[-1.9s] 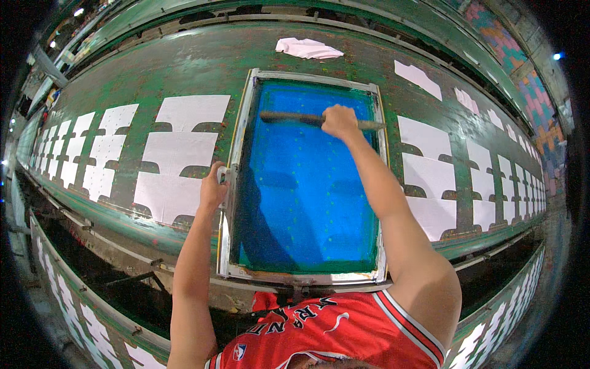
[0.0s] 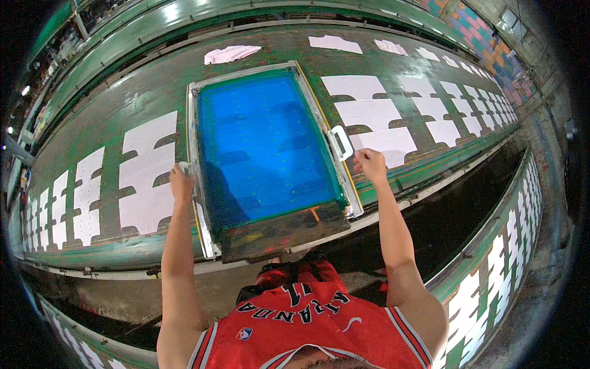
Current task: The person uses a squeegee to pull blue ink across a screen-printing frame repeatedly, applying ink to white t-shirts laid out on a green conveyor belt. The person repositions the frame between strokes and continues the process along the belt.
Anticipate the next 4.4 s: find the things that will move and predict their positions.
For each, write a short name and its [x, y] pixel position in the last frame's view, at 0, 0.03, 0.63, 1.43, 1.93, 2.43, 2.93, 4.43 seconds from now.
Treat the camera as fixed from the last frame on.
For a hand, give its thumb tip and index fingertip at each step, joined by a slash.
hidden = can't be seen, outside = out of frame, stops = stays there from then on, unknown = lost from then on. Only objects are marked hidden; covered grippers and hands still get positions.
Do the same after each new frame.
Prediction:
metal screen-printing frame with blue mesh: [262, 148] [262, 147] [273, 137] [273, 137] [273, 137] [262, 145] [262, 144] [381, 115]
ink-stained wide squeegee: [284, 233] [284, 233] [284, 233] [284, 233] [284, 233] [284, 233] [284, 233] [406, 195]
left hand: [189, 173]/[179, 160] [189, 173]/[179, 159] [274, 158]/[270, 141] [285, 168]/[280, 150] [255, 177]/[249, 159] [193, 179]/[183, 169] [182, 171]/[176, 165] [295, 119]/[289, 110]
right hand: [355, 153]/[353, 155] [358, 150]/[356, 152] [354, 120]/[353, 117] [357, 148]/[356, 147] [371, 242]/[369, 235] [353, 187]/[353, 184] [344, 149]/[344, 148] [442, 134]/[440, 133]

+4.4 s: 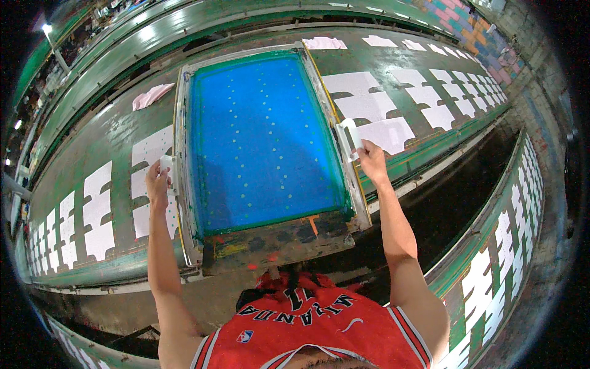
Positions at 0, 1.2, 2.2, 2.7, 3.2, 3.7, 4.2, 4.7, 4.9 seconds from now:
metal screen-printing frame with blue mesh: [263, 142] [319, 107] [356, 114] [360, 117] [363, 116] stops
ink-stained wide squeegee: [277, 244] [355, 185] [393, 179] [396, 181] [399, 179] [399, 178] [403, 178] [398, 179] [399, 174]
left hand: [165, 171]/[163, 161] [239, 138]/[232, 131] [303, 145]/[298, 137] [306, 149]/[300, 141] [316, 145]/[309, 137] [314, 144]/[309, 140] [316, 141]/[306, 131] [317, 140]/[310, 125] [317, 140]/[310, 126]
right hand: [359, 149]/[356, 148] [396, 108]/[393, 106] [415, 121]/[412, 120] [418, 122]/[415, 121] [419, 122]/[415, 120] [420, 122]/[417, 120] [417, 165]/[411, 156] [422, 179]/[411, 168] [419, 170]/[409, 161]

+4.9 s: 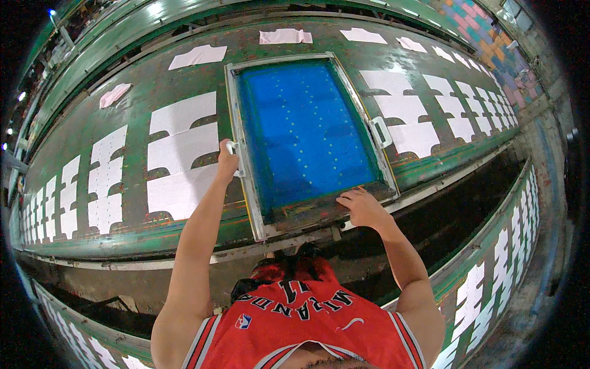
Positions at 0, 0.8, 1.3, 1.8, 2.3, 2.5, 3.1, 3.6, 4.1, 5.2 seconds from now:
ink-stained wide squeegee: [329, 208] [324, 206] [324, 203] [330, 210] [327, 213] [324, 191] [297, 104] [289, 71] [288, 68] [326, 210]
right hand: [351, 212]/[339, 198] [340, 206]/[337, 198] [338, 204]/[335, 198] [341, 218]/[338, 208] [336, 214]/[333, 203] [333, 192]/[329, 181] [303, 103]/[302, 99] [296, 71]/[293, 67] [295, 65]/[296, 64] [340, 214]/[336, 203]

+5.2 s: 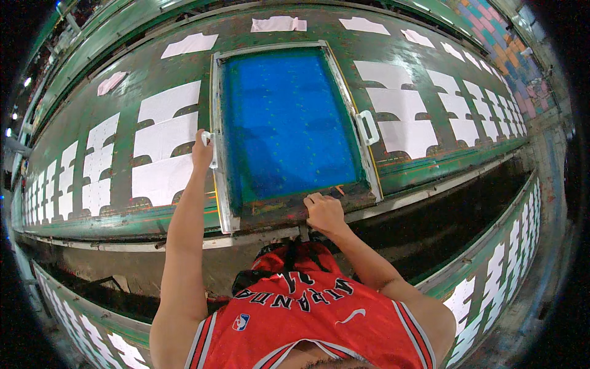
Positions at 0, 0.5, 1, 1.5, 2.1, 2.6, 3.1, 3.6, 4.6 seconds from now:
metal screen-printing frame with blue mesh: [288, 127] [286, 124] [287, 121] [287, 120] [295, 113] [388, 110] [441, 120] [435, 113] [451, 104]
ink-stained wide squeegee: [304, 207] [302, 212] [300, 212] [300, 212] [303, 209] [389, 201] [436, 197] [431, 186] [462, 163]
left hand: [210, 143]/[202, 129] [209, 144]/[198, 134] [205, 147]/[195, 147] [204, 147]/[196, 148] [193, 137]/[187, 135] [286, 109]/[280, 106] [368, 109]/[364, 105] [367, 102]/[362, 98] [414, 112]/[411, 110]
right hand: [313, 214]/[309, 201] [334, 214]/[326, 192] [368, 139]/[371, 133] [368, 140]/[368, 135] [377, 132]/[376, 126] [447, 140]/[446, 133] [481, 156]/[480, 150] [475, 148]/[475, 142] [478, 121]/[477, 119]

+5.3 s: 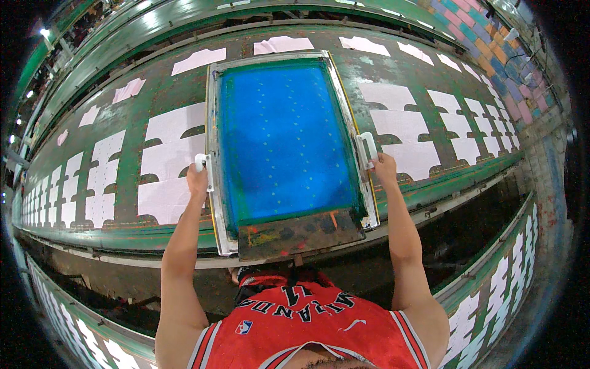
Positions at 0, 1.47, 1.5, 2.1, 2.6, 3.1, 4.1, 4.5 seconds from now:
metal screen-printing frame with blue mesh: [286, 143] [297, 152] stops
ink-stained wide squeegee: [301, 236] [314, 236] [314, 236] [316, 215] [314, 212] [310, 215] [314, 216] [314, 221]
left hand: [204, 171]/[201, 168] [224, 174]/[213, 155] [223, 175]/[214, 156] [224, 167]/[218, 150] [222, 165]/[218, 151] stops
right hand: [372, 160]/[372, 157] [334, 247]/[327, 229] [334, 250]/[326, 233] [333, 217]/[326, 210] [324, 216]/[325, 210] [317, 219]/[323, 214] [321, 225]/[323, 216] [323, 228]/[322, 220]

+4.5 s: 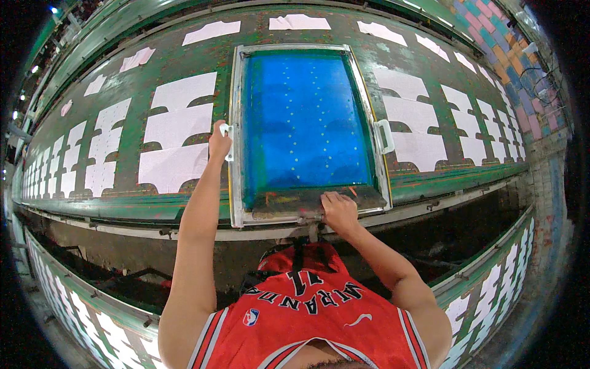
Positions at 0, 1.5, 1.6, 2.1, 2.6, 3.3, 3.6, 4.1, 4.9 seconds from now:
ink-stained wide squeegee: [317, 200] [306, 69] [307, 74] [296, 51] [290, 105] [315, 208] [314, 200] [316, 123] [302, 55]
left hand: [226, 135]/[223, 121] [226, 147]/[220, 129] [227, 147]/[220, 129] [227, 146]/[221, 127] [227, 146]/[222, 126] [224, 138]/[222, 122] [224, 137]/[222, 122] [223, 142]/[220, 125] [228, 148]/[220, 129]
right hand: [326, 208]/[326, 200] [312, 72]/[314, 69] [314, 76]/[314, 73] [302, 53]/[303, 51] [300, 104]/[296, 102] [321, 216]/[321, 204] [324, 208]/[324, 200] [324, 127]/[325, 125] [312, 56]/[314, 55]

